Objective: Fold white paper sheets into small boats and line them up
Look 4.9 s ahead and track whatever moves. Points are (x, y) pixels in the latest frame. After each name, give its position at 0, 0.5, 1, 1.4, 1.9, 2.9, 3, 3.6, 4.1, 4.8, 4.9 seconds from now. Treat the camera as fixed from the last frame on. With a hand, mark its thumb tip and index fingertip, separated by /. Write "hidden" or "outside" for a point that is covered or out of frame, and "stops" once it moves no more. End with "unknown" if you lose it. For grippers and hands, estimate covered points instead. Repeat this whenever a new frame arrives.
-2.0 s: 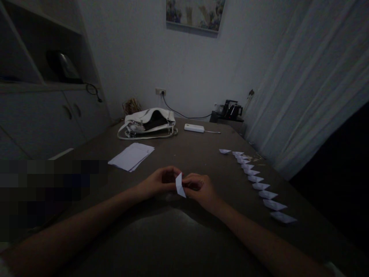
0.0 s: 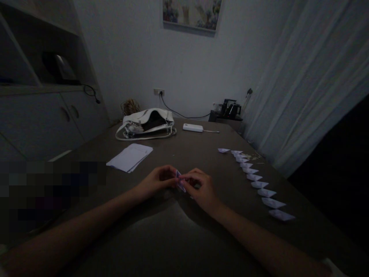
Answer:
left hand: (180, 182)/(179, 177) (180, 181)/(180, 175) (180, 182)/(180, 176) (180, 183)/(180, 178) (181, 184)/(180, 179) (179, 185)/(180, 183) (179, 183)/(179, 183) (175, 185)/(179, 184) (175, 185)/(179, 183) (179, 188)/(180, 188) (178, 186)/(180, 187)
right hand: (182, 181)/(179, 178) (181, 181)/(180, 175) (182, 180)/(181, 176) (182, 179)/(180, 176) (183, 179)/(181, 177) (187, 176)/(186, 173) (186, 177)/(186, 174) (188, 176)/(187, 174) (196, 172)/(191, 168) (203, 166)/(196, 163) (203, 166)/(195, 163)

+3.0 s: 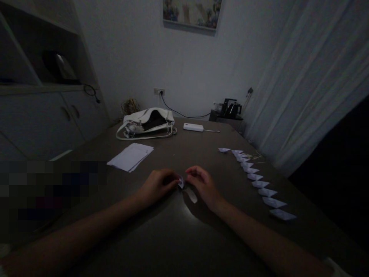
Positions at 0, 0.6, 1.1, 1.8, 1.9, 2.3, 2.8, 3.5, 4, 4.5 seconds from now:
white paper boat: (181, 183) (179, 182) (179, 182) (180, 185) (180, 185) (179, 180) stops
left hand: (180, 183)/(180, 183) (176, 184)/(180, 184) (176, 185)/(180, 183) (180, 188)/(181, 187) (179, 186)/(181, 187) (177, 181)/(180, 179) (181, 180)/(180, 183) (181, 178)/(179, 184) (182, 180)/(178, 183) (181, 175)/(179, 183)
right hand: (187, 177)/(187, 174) (189, 176)/(188, 174) (197, 172)/(192, 167) (204, 165)/(197, 163) (203, 166)/(196, 163) (203, 167)/(193, 167) (184, 183)/(190, 174) (194, 182)/(191, 178) (194, 183)/(191, 179) (196, 179)/(193, 176)

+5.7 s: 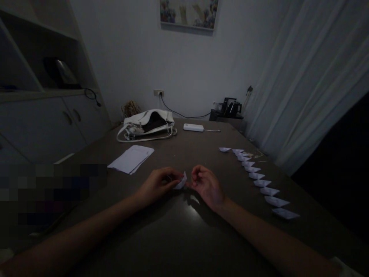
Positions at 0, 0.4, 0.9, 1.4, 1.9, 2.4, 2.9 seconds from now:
white paper boat: (182, 182) (180, 183) (179, 184) (178, 182) (179, 185) (183, 177) (181, 172)
left hand: (179, 181)/(182, 179) (178, 184)/(182, 184) (178, 187)/(181, 186) (177, 183)/(178, 183) (179, 186)/(179, 187) (180, 178)/(182, 177) (178, 174)/(176, 177)
right hand: (199, 174)/(195, 174) (201, 171)/(197, 171) (206, 166)/(202, 167) (202, 170)/(198, 170) (206, 166)/(201, 167) (208, 163)/(204, 163) (199, 168)/(195, 174)

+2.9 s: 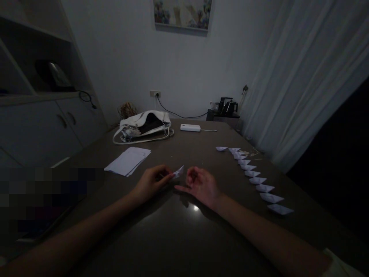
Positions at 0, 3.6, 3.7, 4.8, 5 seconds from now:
white paper boat: (178, 172) (225, 151) stops
left hand: (175, 175)/(173, 177) (221, 151)/(222, 149) (221, 151)/(223, 150) (219, 149)/(221, 147) (200, 156)/(203, 153)

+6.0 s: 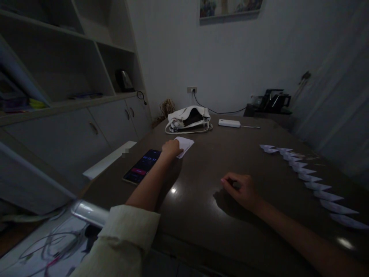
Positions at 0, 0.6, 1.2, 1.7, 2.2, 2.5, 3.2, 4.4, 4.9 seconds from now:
left hand: (183, 151)/(177, 146) (185, 150)/(178, 144) (185, 152)/(179, 144) (184, 151)/(179, 143) (185, 148)/(179, 143) (184, 151)/(180, 149) (181, 154)/(180, 150) (177, 154)/(181, 153) (177, 156)/(181, 152)

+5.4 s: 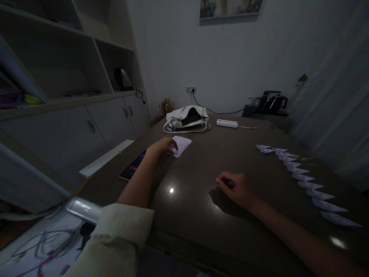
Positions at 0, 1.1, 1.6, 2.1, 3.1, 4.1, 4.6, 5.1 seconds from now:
white paper sheet: (181, 144) (176, 138) (228, 161) (230, 177) (226, 180) stops
left hand: (172, 154)/(178, 150) (177, 136)/(177, 135) (224, 163)/(222, 162) (224, 170)/(222, 161) (220, 171)/(223, 173) (223, 174)/(223, 173) (225, 187)/(227, 174) (222, 186)/(227, 178)
right hand: (217, 179)/(221, 186) (217, 179)/(221, 186) (234, 158)/(231, 153) (231, 167)/(229, 158) (228, 177)/(227, 175) stops

